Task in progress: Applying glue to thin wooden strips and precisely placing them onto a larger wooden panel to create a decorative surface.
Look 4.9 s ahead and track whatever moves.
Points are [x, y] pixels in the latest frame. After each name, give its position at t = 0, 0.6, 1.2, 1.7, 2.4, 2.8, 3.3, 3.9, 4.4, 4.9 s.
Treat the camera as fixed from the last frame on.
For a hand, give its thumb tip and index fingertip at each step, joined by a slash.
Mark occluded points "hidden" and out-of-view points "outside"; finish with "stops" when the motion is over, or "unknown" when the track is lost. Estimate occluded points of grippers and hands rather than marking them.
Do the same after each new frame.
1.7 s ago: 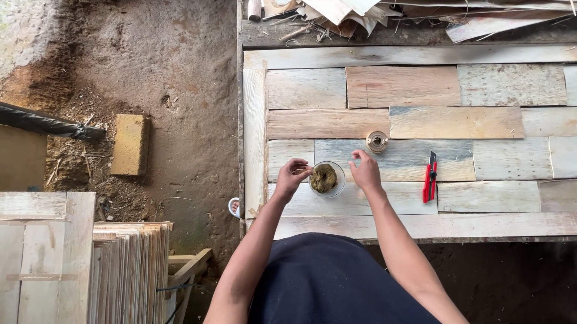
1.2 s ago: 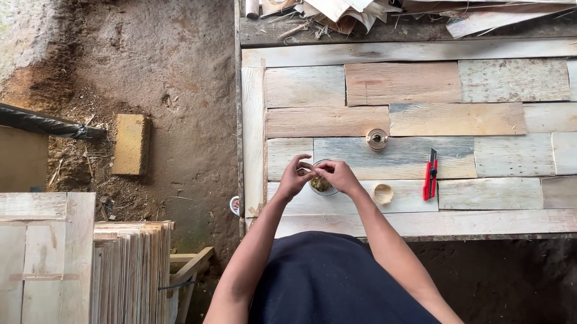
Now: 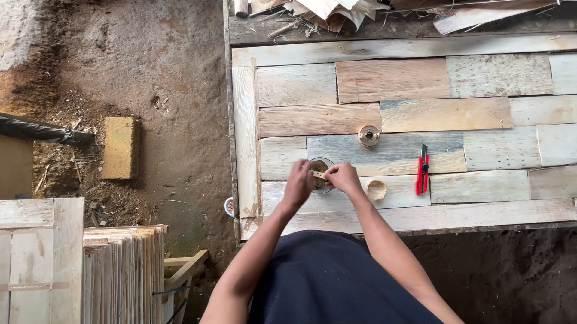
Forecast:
short piece of brown paper tape: [318, 175] [324, 177] [325, 176] [323, 178] [322, 178] [325, 179] [321, 152] [280, 115] [254, 78] [239, 61]
left hand: [310, 172]/[316, 163] [322, 192]/[322, 167] [325, 195]/[326, 169] [321, 198]/[323, 165] [317, 197]/[320, 167] [316, 196]/[319, 163] [309, 193]/[311, 169] [239, 134]/[243, 120] [231, 90]/[238, 73] [231, 85]/[237, 70]
right hand: [325, 177]/[323, 177] [329, 176]/[324, 178] [326, 176]/[324, 182] [328, 179]/[323, 180] [329, 181]/[326, 183] [333, 181]/[332, 183] [326, 155]/[325, 156] [283, 116]/[282, 118] [259, 82]/[258, 82] [244, 70]/[243, 67]

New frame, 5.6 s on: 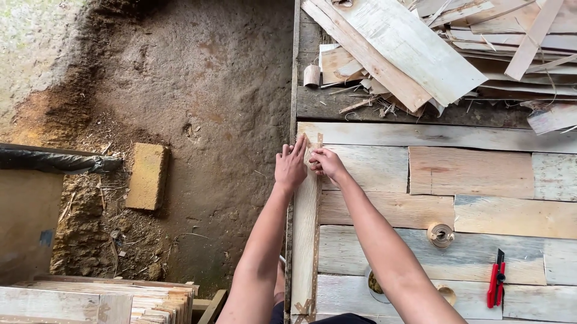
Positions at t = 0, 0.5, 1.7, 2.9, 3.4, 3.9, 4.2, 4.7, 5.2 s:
left hand: [300, 167]/[306, 140] [302, 165]/[307, 140] [301, 166]/[312, 155] [306, 171]/[316, 155] [308, 172]/[317, 157] [307, 184]/[310, 172] [314, 213]/[314, 209] [360, 265]/[352, 282] [370, 285]/[371, 290]
right hand: [311, 153]/[312, 152] [313, 154]/[313, 153] [322, 162]/[302, 142] [322, 149]/[302, 139] [321, 151]/[303, 132] [332, 187]/[326, 184] [355, 236]/[354, 234] [434, 267]/[428, 270] [458, 297]/[460, 289]

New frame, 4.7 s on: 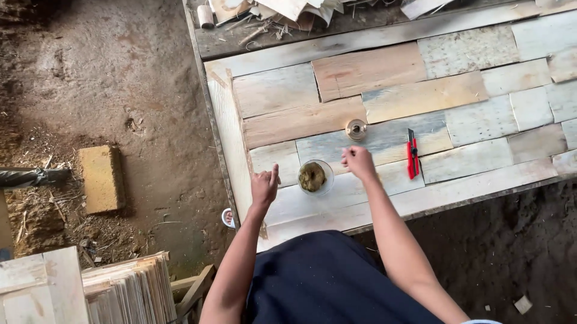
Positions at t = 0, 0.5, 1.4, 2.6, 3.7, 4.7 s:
short piece of brown paper tape: hidden hidden hidden hidden [291, 192] [314, 180]
long curled strip of brown paper tape: [370, 179] [371, 180] [321, 173] [313, 186] [346, 163] [361, 159]
left hand: [279, 165]/[279, 185] [287, 176]/[295, 184] [327, 181]/[319, 171] [310, 193]/[306, 176] [295, 187]/[288, 173] [300, 182]/[299, 170]
right hand: [344, 151]/[341, 156] [378, 176]/[380, 171] [327, 173]/[326, 168] [319, 198]/[316, 189] [340, 171]/[343, 162] [324, 177]/[321, 179]

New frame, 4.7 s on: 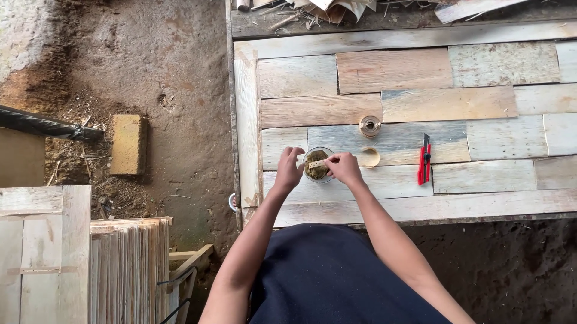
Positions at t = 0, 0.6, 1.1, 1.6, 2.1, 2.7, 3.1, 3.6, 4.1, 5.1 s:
short piece of brown paper tape: [316, 165] [325, 164] [325, 163] [322, 165] [326, 167] [329, 147] [300, 131] [270, 78] [243, 52] [239, 55]
left hand: [303, 165]/[304, 153] [326, 184]/[323, 159] [324, 188]/[324, 155] [319, 187]/[320, 158] [316, 187]/[320, 159] [321, 187]/[324, 159] [286, 166]/[287, 150] [240, 118]/[241, 110] [233, 80]/[236, 67] [238, 84]/[234, 60]
right hand: [327, 163]/[324, 165] [331, 166]/[326, 168] [329, 168]/[323, 169] [327, 168]/[323, 168] [332, 170]/[331, 169] [337, 149]/[334, 149] [309, 130]/[308, 132] [270, 73]/[271, 78] [246, 46]/[248, 51] [245, 48]/[249, 49]

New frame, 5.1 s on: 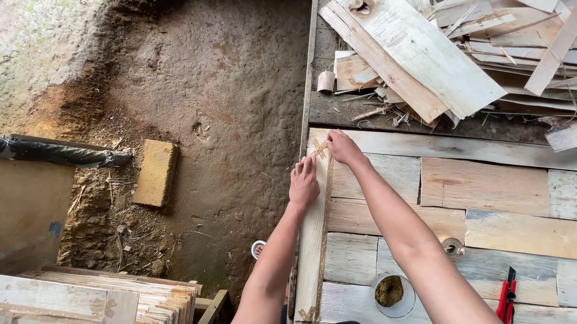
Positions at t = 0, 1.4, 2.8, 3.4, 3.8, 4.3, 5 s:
left hand: [312, 182]/[314, 157] [314, 181]/[317, 159] [314, 182]/[320, 155] [318, 179]/[321, 155] [316, 183]/[323, 153] [313, 188]/[320, 163] [306, 277]/[309, 261]
right hand: [326, 142]/[329, 142] [327, 165]/[315, 153] [328, 161]/[321, 147] [340, 165]/[327, 150] [332, 163]/[324, 147] [340, 197]/[335, 181] [383, 269]/[378, 265]

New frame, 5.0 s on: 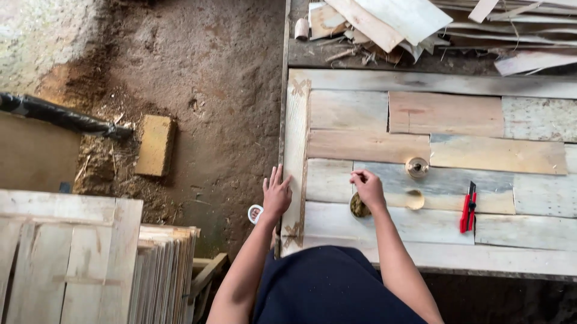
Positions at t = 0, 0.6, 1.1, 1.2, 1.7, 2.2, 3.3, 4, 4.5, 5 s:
glass cup with brown sponge: [360, 206] [367, 206] [362, 227] [362, 230] stops
long curled strip of brown paper tape: [415, 199] [415, 199] [415, 199] [415, 199] [415, 199] [413, 201] [388, 212] [385, 216] [397, 223] [423, 237]
left hand: [289, 189]/[291, 178] [299, 220]/[294, 202] [300, 223]/[293, 203] [298, 224]/[293, 204] [294, 223]/[293, 208] [336, 222]/[335, 217] [399, 211]/[393, 206] [386, 218]/[380, 203] [393, 222]/[385, 202] [416, 224]/[416, 208]
right hand: [354, 175]/[351, 174] [386, 205]/[383, 198] [380, 225]/[376, 217] [380, 230]/[378, 222] [392, 237]/[390, 235] [421, 216]/[419, 212] [400, 218]/[401, 211] [404, 224]/[401, 217] [420, 236]/[416, 230] [448, 257]/[447, 253]

